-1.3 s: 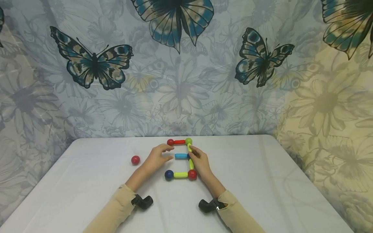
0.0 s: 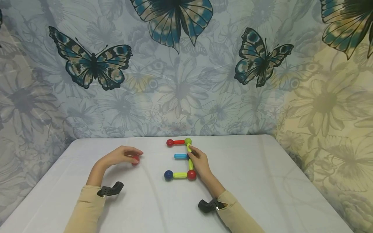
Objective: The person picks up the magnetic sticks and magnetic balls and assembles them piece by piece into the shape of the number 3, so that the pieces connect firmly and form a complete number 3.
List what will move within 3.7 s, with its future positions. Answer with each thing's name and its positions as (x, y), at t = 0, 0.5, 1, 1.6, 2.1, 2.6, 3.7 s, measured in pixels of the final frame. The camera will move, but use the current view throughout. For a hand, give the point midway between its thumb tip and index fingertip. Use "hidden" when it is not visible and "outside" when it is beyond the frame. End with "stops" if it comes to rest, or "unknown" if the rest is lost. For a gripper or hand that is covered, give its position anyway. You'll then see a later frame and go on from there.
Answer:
red magnetic ball: (135, 160) (136, 160) (141, 159) (153, 157) (159, 156) (164, 156) (170, 157)
left hand: (144, 158) (143, 161) (148, 159) (160, 157) (167, 155) (172, 156) (178, 156)

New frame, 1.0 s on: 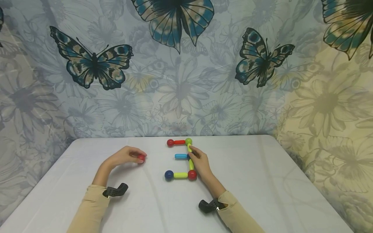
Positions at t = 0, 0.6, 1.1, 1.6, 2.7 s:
red magnetic ball: (142, 159) (153, 157) (160, 156) (165, 156) (171, 157)
left hand: (149, 159) (160, 157) (167, 155) (173, 156) (178, 157)

